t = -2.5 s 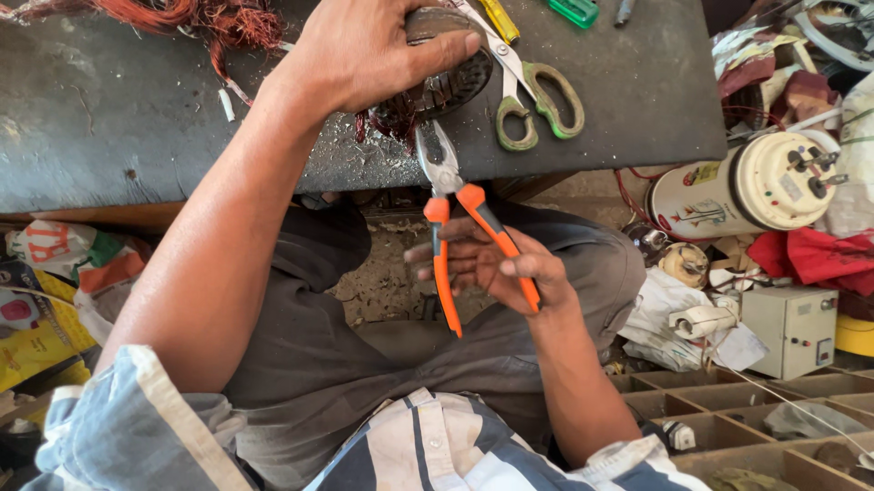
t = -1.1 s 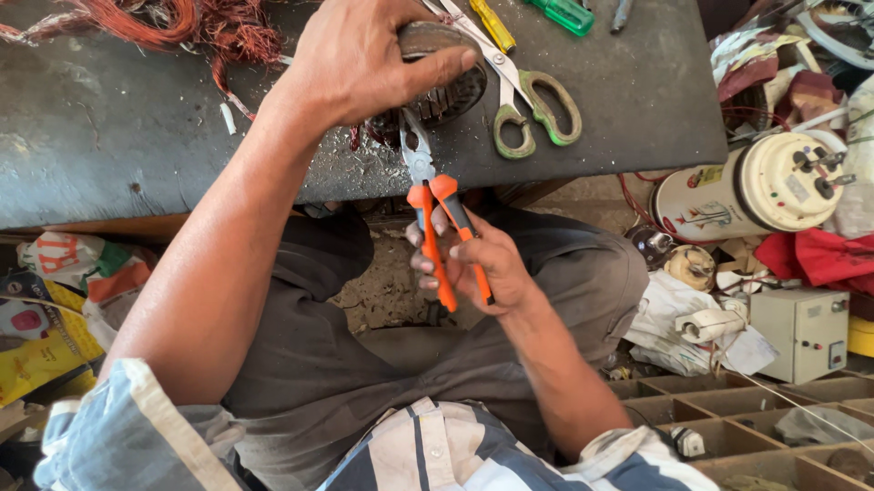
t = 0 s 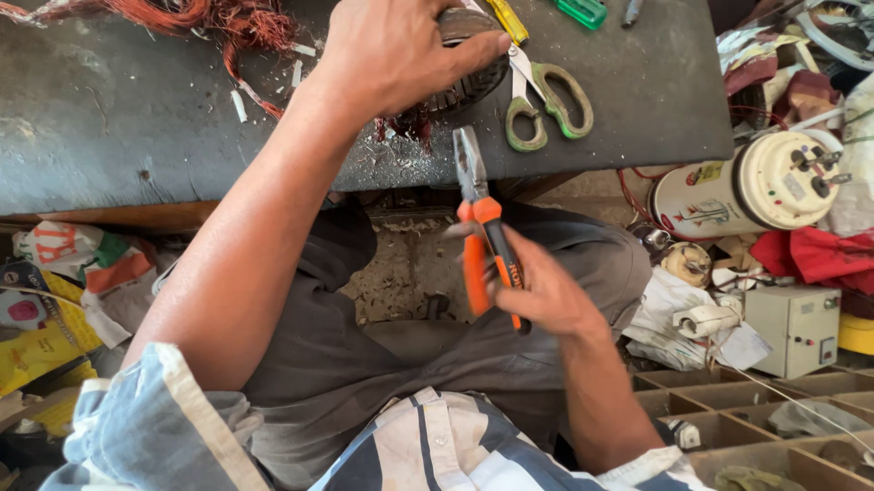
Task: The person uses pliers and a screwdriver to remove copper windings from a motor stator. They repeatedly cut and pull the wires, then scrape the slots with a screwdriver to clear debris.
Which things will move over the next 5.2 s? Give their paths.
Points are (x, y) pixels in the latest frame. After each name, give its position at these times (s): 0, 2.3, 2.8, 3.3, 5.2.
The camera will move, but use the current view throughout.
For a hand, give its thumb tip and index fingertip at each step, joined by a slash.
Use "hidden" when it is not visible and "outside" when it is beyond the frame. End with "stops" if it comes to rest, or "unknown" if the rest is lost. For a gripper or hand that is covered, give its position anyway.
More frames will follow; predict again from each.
orange-handled pliers: (483, 226) (472, 162) (478, 162) (472, 170) (583, 159)
right hand: (488, 295)/(457, 225) (498, 195)/(468, 174) (532, 202)/(470, 167) (536, 203)/(469, 174) (583, 224)/(576, 177)

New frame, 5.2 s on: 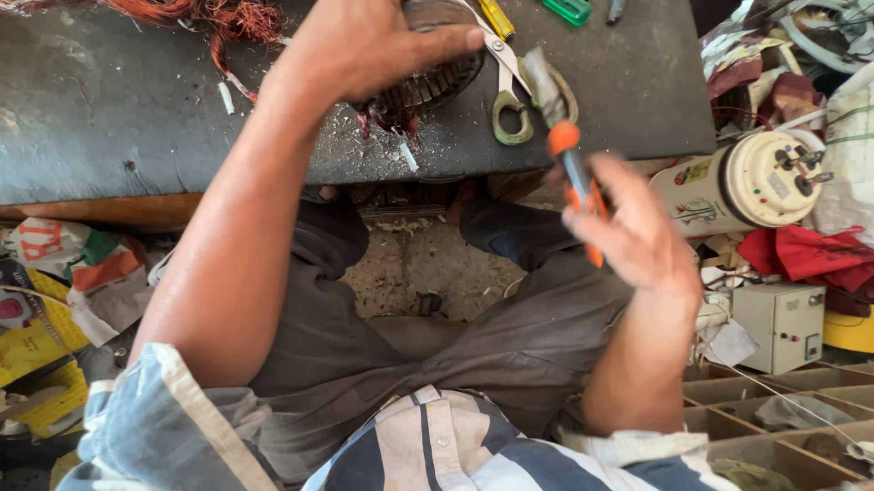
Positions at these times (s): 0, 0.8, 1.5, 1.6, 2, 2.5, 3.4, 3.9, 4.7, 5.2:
round metal motor stator: hidden (387, 64) (408, 64) (409, 65) (412, 70) (418, 65) (396, 49) (383, 39) (396, 37) (400, 37)
orange-handled pliers: (568, 153) (584, 66) stops
small yellow-handled screwdriver: (493, 14) (499, 1) (468, 105) (467, 109) (465, 121) (463, 131) (437, 128) (438, 112) (413, 114) (428, 121)
right hand: (570, 218)/(564, 172) (518, 22)/outside (484, 125)/(484, 97) (483, 130)/(484, 102) (475, 142)/(477, 120) (472, 149)/(469, 130) (438, 142)/(418, 114) (441, 125)/(418, 96) (392, 111)/(398, 97) (408, 112)/(402, 89)

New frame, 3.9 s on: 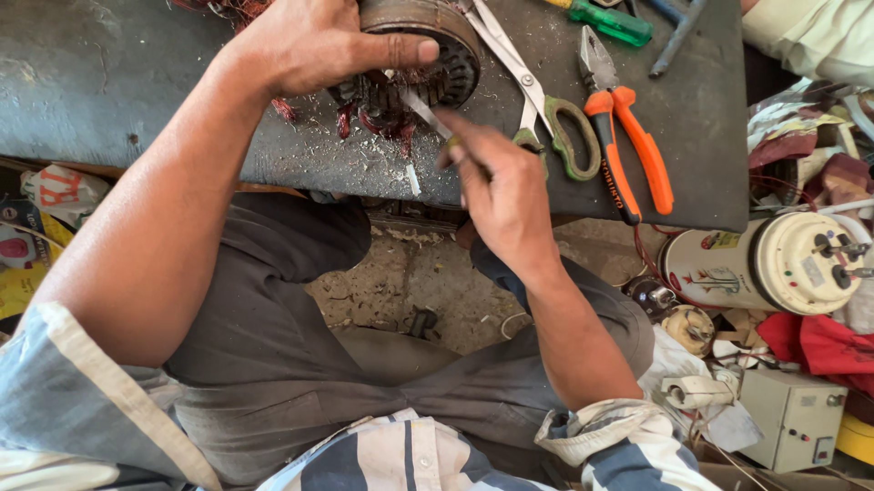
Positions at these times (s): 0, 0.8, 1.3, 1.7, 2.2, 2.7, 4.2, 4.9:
round metal motor stator: (415, 55) (429, 55) (433, 55) (431, 57) (434, 59) (434, 63) (397, 58) (400, 60)
small yellow-handled screwdriver: (452, 139) (428, 135) (441, 146) (445, 154) (440, 150) (420, 179) (451, 140) (449, 140)
left hand: (428, 60)/(398, 19) (445, 62)/(414, 21) (452, 62)/(428, 15) (453, 62)/(441, 18) (458, 64)/(446, 17) (460, 68)/(434, 29) (382, 87)/(391, 40) (386, 87)/(397, 40)
right hand: (457, 150)/(439, 117) (411, 127)/(420, 114) (427, 131)/(424, 108) (440, 137)/(431, 131) (437, 136)/(430, 119) (429, 153)/(413, 145) (464, 156)/(453, 135) (462, 158)/(450, 135)

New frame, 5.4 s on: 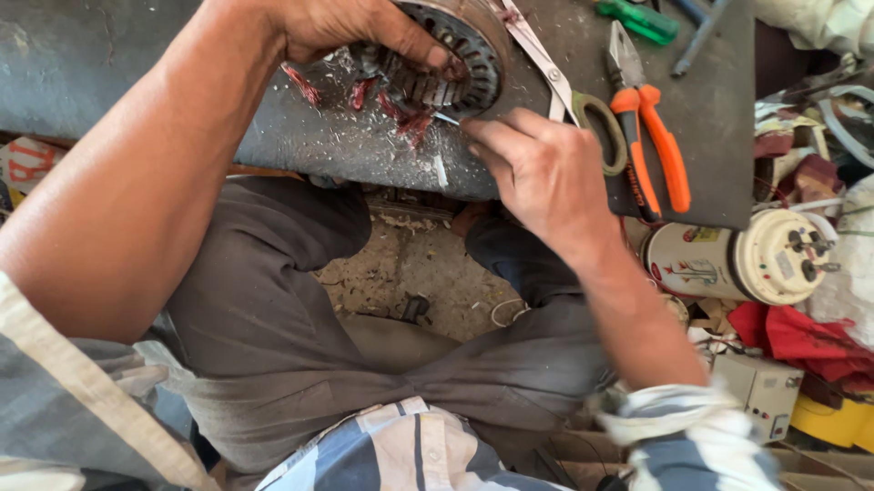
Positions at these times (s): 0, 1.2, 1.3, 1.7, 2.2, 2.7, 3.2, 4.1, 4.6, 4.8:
small yellow-handled screwdriver: (477, 135) (483, 127) (495, 136) (496, 168) (495, 183) (548, 139) (517, 100) (509, 124) stops
left hand: (440, 68)/(450, 68) (428, 67)/(443, 16) (433, 73)/(439, 25) (473, 58)/(466, 14) unknown
right hand: (477, 147)/(471, 128) (486, 156)/(476, 131) (499, 161)/(491, 136) (497, 170)/(491, 146) (482, 172)/(475, 149) (522, 152)/(509, 125) (436, 149)/(440, 124) (517, 178)/(541, 127) (628, 173)/(648, 143) (627, 174)/(652, 145)

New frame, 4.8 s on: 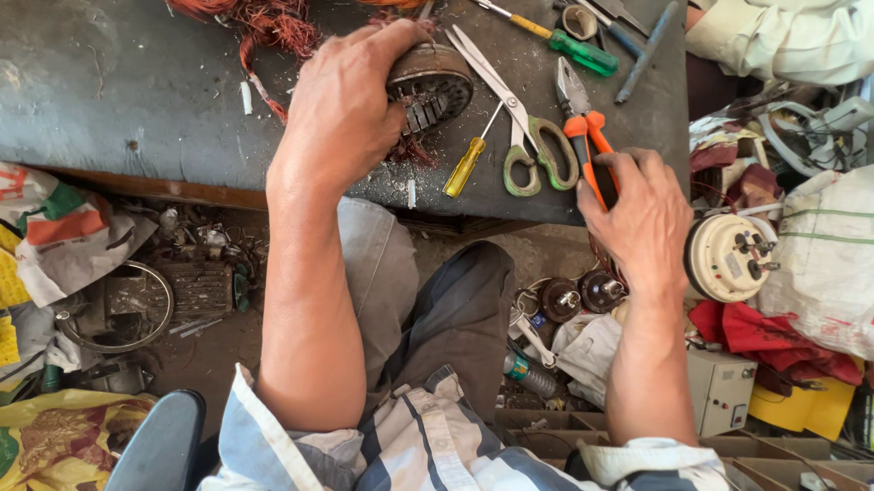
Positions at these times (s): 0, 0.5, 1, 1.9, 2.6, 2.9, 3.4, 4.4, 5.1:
round metal motor stator: (423, 87) (416, 85) (420, 109) (421, 109) (427, 113) (447, 120) (452, 133) (456, 137) (459, 128)
orange-handled pliers: (590, 138) (622, 187) (466, 271) (456, 245) (453, 244) (472, 250) (486, 281) (453, 263) (452, 253)
left hand: (389, 94)/(416, 26) (373, 88)/(397, 31) (378, 83)/(410, 39) (377, 84)/(407, 40) (385, 78)/(416, 43) (400, 86)/(432, 56) (438, 144)/(458, 95) (454, 158)/(478, 104) (466, 144)/(478, 88)
right hand: (585, 188)/(605, 162) (617, 243)/(616, 238) (507, 330)/(488, 308) (501, 303)/(479, 277) (489, 303)/(474, 264) (494, 311)/(493, 255) (531, 346)/(501, 322) (494, 332)/(441, 284) (457, 319)/(454, 299)

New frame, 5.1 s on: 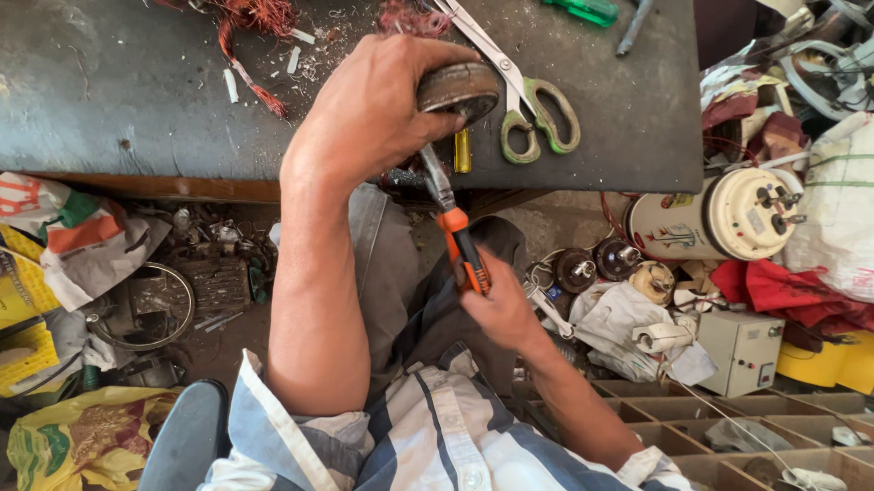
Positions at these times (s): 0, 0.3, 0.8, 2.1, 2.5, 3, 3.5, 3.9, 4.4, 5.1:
round metal motor stator: (452, 98) (449, 90) (449, 93) (443, 88) (438, 80) (431, 80) (431, 77) (428, 81) (430, 87) (422, 71)
orange-handled pliers: (456, 229) (456, 215) (476, 263) (456, 224) (439, 226) (459, 205) (458, 195) (455, 242) (458, 212) (434, 172)
left hand: (461, 115)/(469, 53) (455, 110)/(467, 44) (453, 111)/(465, 50) (471, 98)/(457, 44) (463, 93)/(447, 38) (455, 94)/(443, 36) (460, 89)/(441, 33) (455, 89)/(435, 38) (455, 100)/(437, 52) (453, 84)/(430, 26)
right hand: (468, 296)/(463, 275) (475, 285)/(463, 265) (530, 324)/(461, 285) (476, 286)/(467, 267) (474, 273)/(458, 283) (481, 260)/(477, 246) (491, 260)/(476, 247) (523, 295)/(466, 261) (534, 264)/(452, 232) (474, 251)/(452, 219)

